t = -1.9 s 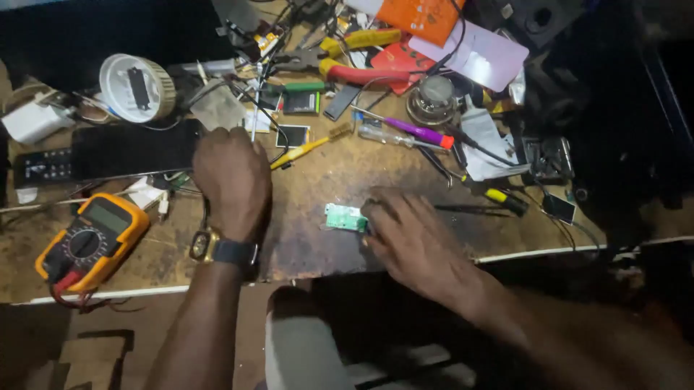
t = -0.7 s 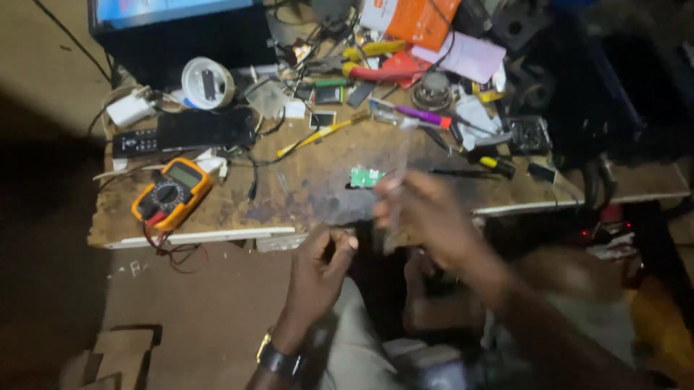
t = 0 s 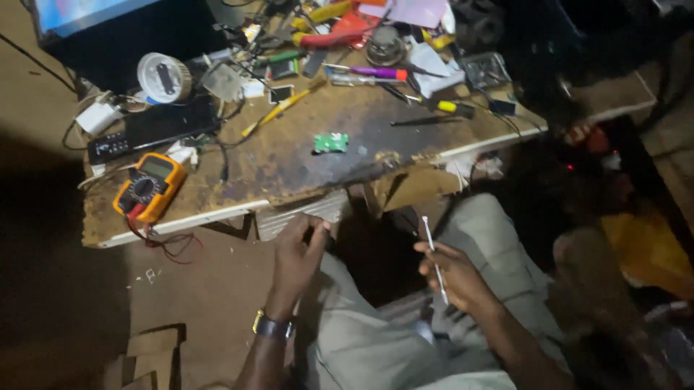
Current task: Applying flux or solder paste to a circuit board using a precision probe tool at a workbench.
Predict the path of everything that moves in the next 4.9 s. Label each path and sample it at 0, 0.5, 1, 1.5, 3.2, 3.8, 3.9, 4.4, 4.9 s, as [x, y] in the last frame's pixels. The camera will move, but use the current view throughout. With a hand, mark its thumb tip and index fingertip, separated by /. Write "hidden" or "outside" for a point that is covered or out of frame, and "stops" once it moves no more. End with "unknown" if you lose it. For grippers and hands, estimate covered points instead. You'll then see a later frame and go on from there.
thin metal spatula probe: [435, 260] [446, 269] [449, 262] [452, 264] hidden [393, 241] [396, 236] [380, 239] hidden
square tub of yellow flux: hidden hidden hidden hidden hidden [380, 249] [378, 249] [367, 251] [312, 188]
square white lid with red and green label: hidden hidden hidden hidden hidden hidden hidden [381, 240] [315, 176]
left hand: [324, 222]/[324, 232] [403, 267]/[403, 275] [422, 253]/[426, 263] [433, 256]/[437, 256] [353, 230]/[361, 227] [366, 232]/[369, 227] [371, 235]/[373, 244] [366, 248]/[372, 236] [309, 181]/[320, 174]
right hand: [427, 252]/[419, 246] [438, 259]/[428, 256] [443, 252]/[432, 250] [450, 256]/[435, 253] [461, 241]/[445, 231] [391, 245]/[391, 236] [393, 243]/[393, 236] [382, 261]/[381, 244] [315, 183]/[317, 179]

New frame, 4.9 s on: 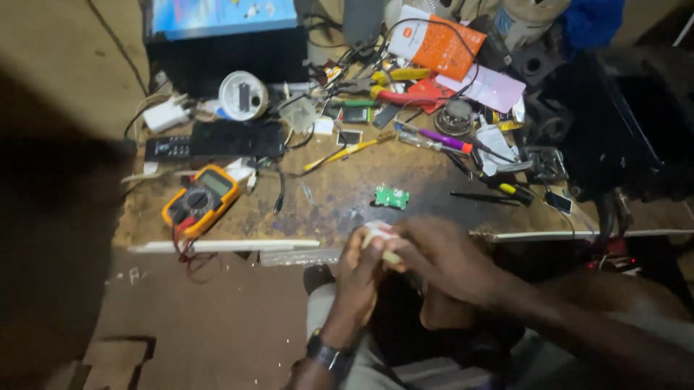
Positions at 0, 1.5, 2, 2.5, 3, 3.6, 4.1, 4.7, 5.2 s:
small green circuit board: [391, 197] [391, 196] [390, 190] [393, 190] [393, 189] [400, 184] [399, 175] stops
square tub of yellow flux: [382, 246] [352, 228] [355, 230] [356, 230] [356, 229] [354, 227] [347, 222] [363, 231] [369, 240]
square white lid with red and green label: [383, 233] [424, 156] stops
left hand: [379, 238]/[386, 231] [357, 238]/[336, 214] [359, 238]/[337, 215] [361, 239]/[340, 215] [361, 239]/[340, 215] [365, 243]/[336, 214] [355, 243]/[331, 208] [366, 250]/[351, 211] [366, 254]/[362, 213]
right hand: [394, 244]/[389, 237] [402, 206]/[397, 186] [401, 192]/[404, 197] [406, 194]/[406, 196] [405, 181]/[407, 187] [404, 193]/[407, 186] [398, 199]/[387, 193] [425, 190]/[410, 194] [420, 201]/[405, 202]

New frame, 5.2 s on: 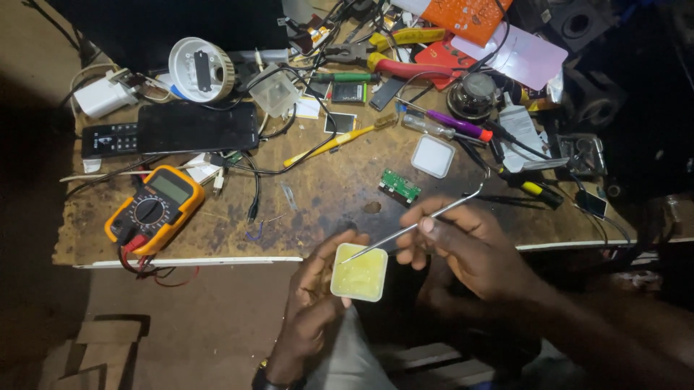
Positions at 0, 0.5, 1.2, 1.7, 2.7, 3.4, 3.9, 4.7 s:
thin metal spatula probe: [414, 226] [407, 236] [416, 234] [419, 232] [418, 237] [422, 235] [429, 229] [373, 240]
square tub of yellow flux: [359, 272] [361, 278] [362, 280] [362, 280] [364, 281] [361, 278] [357, 273] [342, 290]
left hand: [353, 296]/[351, 232] [351, 300]/[357, 237] [350, 300]/[358, 239] [354, 300]/[360, 241] [353, 305]/[361, 243] [351, 300]/[357, 239] [351, 300]/[352, 238] [313, 303]/[360, 257]
right hand: [425, 226]/[406, 223] [415, 234]/[397, 236] [422, 233]/[406, 236] [424, 233]/[409, 231] [425, 236]/[408, 236] [426, 232]/[410, 240] [429, 225]/[415, 232] [401, 273]/[372, 238]

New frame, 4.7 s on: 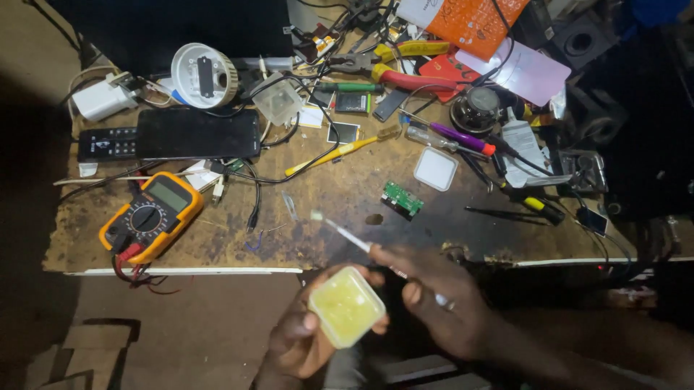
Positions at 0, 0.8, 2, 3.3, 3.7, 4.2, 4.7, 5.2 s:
thin metal spatula probe: [380, 258] [345, 257] [354, 256] [352, 261] [338, 266] [350, 270] [344, 271] [362, 286]
square tub of yellow flux: [346, 308] [335, 283] [366, 294] [424, 246] [461, 340] hidden hidden hidden
square white lid with red and green label: [435, 169] [435, 169] [383, 298] [432, 233] hidden hidden hidden hidden
left hand: [317, 322]/[364, 273] [314, 304]/[338, 249] [369, 319]/[374, 254] [367, 302]/[357, 251] [341, 272]/[351, 257] [349, 273]/[359, 265] [345, 273]/[357, 266] [358, 287]/[369, 288]
right hand: [409, 294]/[379, 255] [442, 200]/[439, 181] [396, 282]/[386, 273] [426, 287]/[428, 249] [469, 364]/[457, 322] [427, 313]/[432, 314] [422, 285]/[422, 291] [400, 312]/[379, 303]

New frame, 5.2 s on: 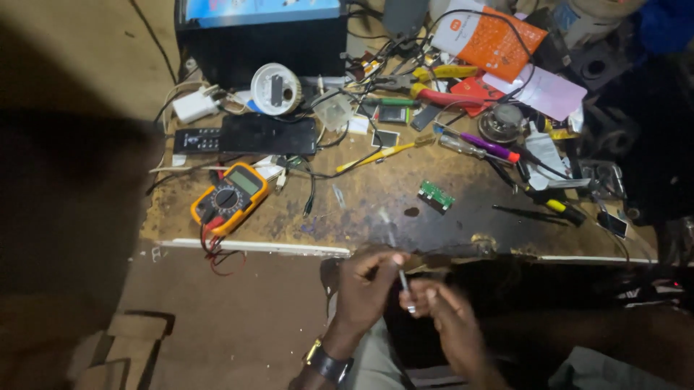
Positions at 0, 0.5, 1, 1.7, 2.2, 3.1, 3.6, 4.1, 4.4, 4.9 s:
thin metal spatula probe: [398, 263] [374, 149] [342, 111] [439, 263] [447, 256] [451, 261] [454, 262] [456, 262] [460, 254] [465, 254]
clear square plastic container: [333, 110] [333, 110] [333, 110] [414, 259] [383, 245] [379, 245] [376, 243] [370, 241] [370, 240] [384, 247]
left hand: [400, 254]/[408, 258] [382, 250]/[388, 241] [388, 253]/[394, 243] [409, 273]/[402, 230] [380, 263]/[372, 215] [375, 262]/[369, 215] [371, 260]/[365, 211] [365, 260]/[360, 210] [364, 259]/[358, 209] [376, 262]/[373, 215]
right hand: [431, 292]/[410, 287] [370, 163]/[376, 162] [324, 124]/[348, 104] [422, 287]/[433, 251] [453, 260]/[451, 273] [455, 266]/[464, 281] [460, 267]/[467, 283] [463, 266]/[478, 287] [472, 258]/[473, 281] [471, 259]/[473, 276]

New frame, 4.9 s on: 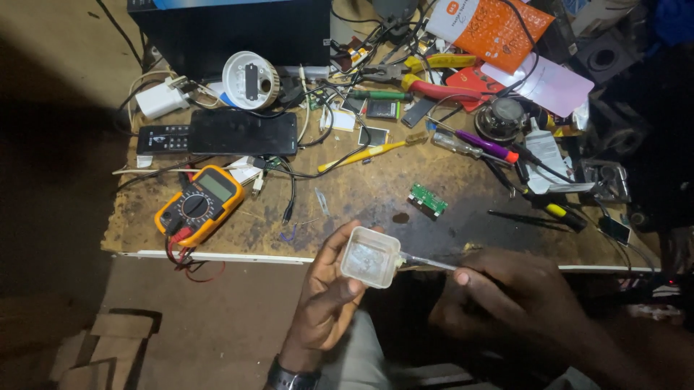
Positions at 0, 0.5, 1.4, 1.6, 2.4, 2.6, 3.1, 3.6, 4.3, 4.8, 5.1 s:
thin metal spatula probe: [458, 270] [444, 273] [444, 271] [446, 269] [454, 264] [459, 265] [470, 259] [452, 269] [446, 264] [448, 266] [459, 260]
clear square plastic container: [371, 257] [356, 252] [360, 256] [360, 255] [372, 264] [370, 265] [362, 263] [354, 260] [357, 259] [356, 261] [349, 258]
left hand: [359, 280]/[358, 223] [336, 267]/[353, 220] [339, 267]/[360, 224] [338, 267]/[359, 223] [355, 288]/[361, 227] [357, 291]/[357, 229] [347, 288]/[352, 228] [342, 277]/[354, 227] [345, 283]/[346, 227] [347, 282]/[343, 230] [340, 282]/[334, 226]
right hand: [465, 277]/[467, 293] [464, 288]/[458, 279] [450, 283]/[446, 262] [450, 279]/[448, 259] [467, 277]/[456, 257] [472, 275]/[459, 264] [483, 271]/[470, 260] [460, 278]/[445, 260] [455, 278]/[449, 263] [460, 304]/[451, 267] [463, 286]/[462, 270]

